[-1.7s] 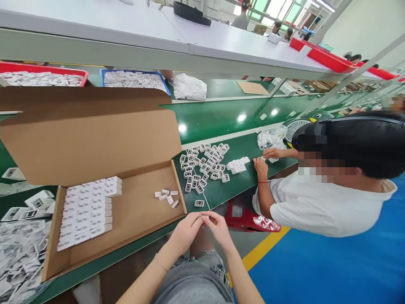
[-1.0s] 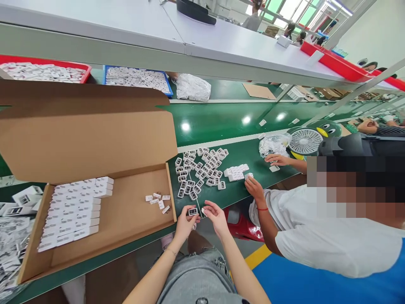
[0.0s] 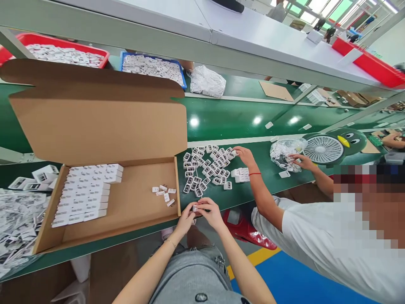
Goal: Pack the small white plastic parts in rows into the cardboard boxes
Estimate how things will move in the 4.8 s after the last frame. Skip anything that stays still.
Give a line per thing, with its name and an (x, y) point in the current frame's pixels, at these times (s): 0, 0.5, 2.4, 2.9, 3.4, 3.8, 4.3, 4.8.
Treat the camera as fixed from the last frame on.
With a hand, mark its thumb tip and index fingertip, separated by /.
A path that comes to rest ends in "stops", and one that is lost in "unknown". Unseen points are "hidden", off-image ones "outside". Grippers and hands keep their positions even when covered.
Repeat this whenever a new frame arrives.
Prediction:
bunch of white charger shells: hidden hidden hidden hidden (20, 198) (20, 194) outside (71, 234)
white charger shell: hidden hidden hidden hidden hidden hidden (4, 203) (58, 182)
left hand: (196, 213)/(199, 206) (194, 208)/(199, 205) (25, 155)/(19, 151) (17, 194)/(26, 192) (12, 205)/(23, 197) (10, 196)/(30, 188) outside (62, 245)/(74, 216)

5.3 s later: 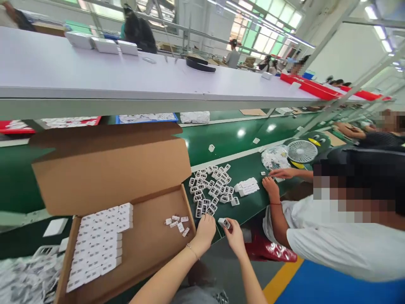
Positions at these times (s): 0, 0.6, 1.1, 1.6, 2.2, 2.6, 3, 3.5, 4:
bunch of white charger shells: hidden hidden hidden hidden outside outside outside (196, 256) (225, 217)
bunch of white charger shells: hidden hidden hidden hidden (78, 230) (75, 227) (51, 264) (236, 235) (230, 208)
left hand: (215, 229)/(221, 222) (49, 269)/(42, 243) (71, 262)/(79, 235) (59, 268)/(68, 244) outside outside outside (192, 269)/(201, 262) (227, 227)/(228, 218)
right hand: (229, 226)/(227, 220) (158, 229)/(157, 225) (82, 252)/(83, 253) (85, 255)/(72, 248) (78, 254)/(68, 238) (81, 245)/(65, 238) (59, 272)/(43, 261) (232, 235)/(235, 225) (230, 212)/(230, 204)

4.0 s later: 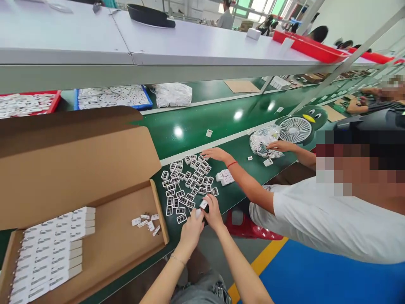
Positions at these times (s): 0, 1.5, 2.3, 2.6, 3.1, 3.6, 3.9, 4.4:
bunch of white charger shells: (204, 203) (221, 200) hidden hidden hidden hidden hidden hidden
white charger shell: hidden hidden (206, 227) (197, 227) (200, 241) (205, 219) stops
left hand: (200, 224)/(202, 214) (195, 221)/(193, 213) (139, 254)/(133, 242) (132, 232)/(137, 226) (198, 239)/(202, 241) (206, 224)/(206, 216) stops
right hand: (204, 208)/(204, 199) (227, 208)/(223, 199) (209, 212)/(207, 206) (198, 226)/(191, 222) (203, 244)/(198, 236) (209, 221)/(207, 219) stops

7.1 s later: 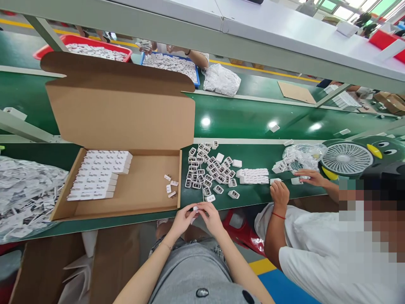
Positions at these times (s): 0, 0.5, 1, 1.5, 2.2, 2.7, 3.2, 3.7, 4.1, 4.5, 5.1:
white charger shell: (210, 198) (208, 201) (156, 197) (116, 186) (116, 186) (109, 191) (107, 188) hidden hidden hidden hidden
white charger shell: (196, 209) (196, 211) (128, 186) (106, 187) hidden hidden hidden hidden hidden hidden hidden
handful of white plug caps: hidden hidden hidden hidden hidden hidden hidden hidden hidden (165, 172) (218, 206)
left hand: (196, 211)/(198, 205) (199, 218)/(200, 210) (115, 191)/(121, 186) (98, 186)/(98, 177) (101, 205)/(90, 186) (99, 206)/(102, 191) (95, 204)/(95, 187) (107, 188)/(105, 186) (104, 187)/(108, 181) (132, 187)/(136, 181) (190, 183)/(187, 182)
right hand: (200, 210)/(196, 206) (212, 207)/(209, 198) (162, 202)/(158, 197) (135, 189)/(132, 178) (156, 190)/(152, 178) (121, 195)/(119, 187) (112, 194)/(113, 187) (154, 170)/(155, 166) (156, 180)/(156, 176) (165, 176)/(167, 171) (222, 202)/(215, 200)

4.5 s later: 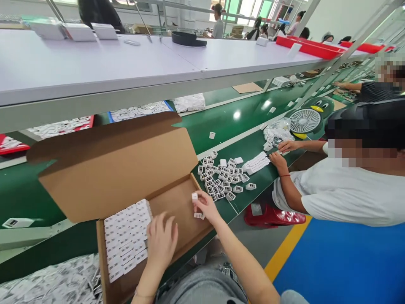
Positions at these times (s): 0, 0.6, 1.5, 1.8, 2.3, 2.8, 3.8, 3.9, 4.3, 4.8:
handful of white plug caps: (195, 198) (250, 202) (242, 209) (238, 205) (229, 203) (235, 201) (231, 201) (230, 201) (229, 201) hidden
left hand: (176, 228)/(176, 220) (218, 197)/(213, 197) (232, 212)/(226, 207) (230, 209)/(225, 204) (229, 212)/(223, 208) (231, 213)/(227, 207) (225, 210)/(223, 206) (226, 210)/(224, 206) (226, 203)/(222, 194) (220, 199)/(220, 193)
right hand: (197, 201)/(196, 196) (251, 197)/(244, 200) (242, 208)/(239, 206) (239, 206)/(233, 202) (231, 204)/(226, 203) (237, 198)/(231, 198) (231, 212)/(222, 208) (233, 211)/(225, 207) (232, 202)/(229, 201) (225, 194)/(222, 195)

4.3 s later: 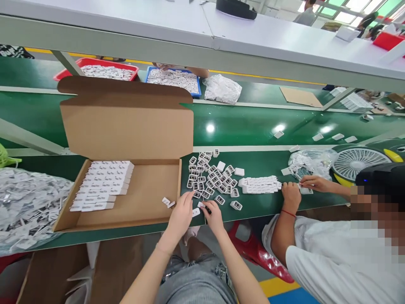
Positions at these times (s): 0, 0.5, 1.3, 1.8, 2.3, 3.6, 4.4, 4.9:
white charger shell: (196, 212) (196, 212) (196, 212) (195, 217) (138, 210) hidden hidden hidden
white charger shell: hidden (196, 194) (198, 195) (197, 198) (170, 205) hidden hidden hidden
white pronged plug cap: hidden hidden hidden hidden hidden hidden (208, 208) (197, 212)
left hand: (192, 205)/(195, 195) (193, 199)/(196, 193) (194, 201)/(197, 198) (194, 213)/(192, 205) (135, 218)/(138, 210) (165, 190)/(172, 190) (194, 207)/(191, 201) (200, 217)/(196, 208)
right hand: (203, 208)/(201, 205) (199, 196)/(196, 195) (199, 197)/(198, 198) (200, 202)/(195, 195) (172, 208)/(172, 200) (167, 205)/(163, 203) (211, 209)/(207, 204) (200, 214)/(197, 211)

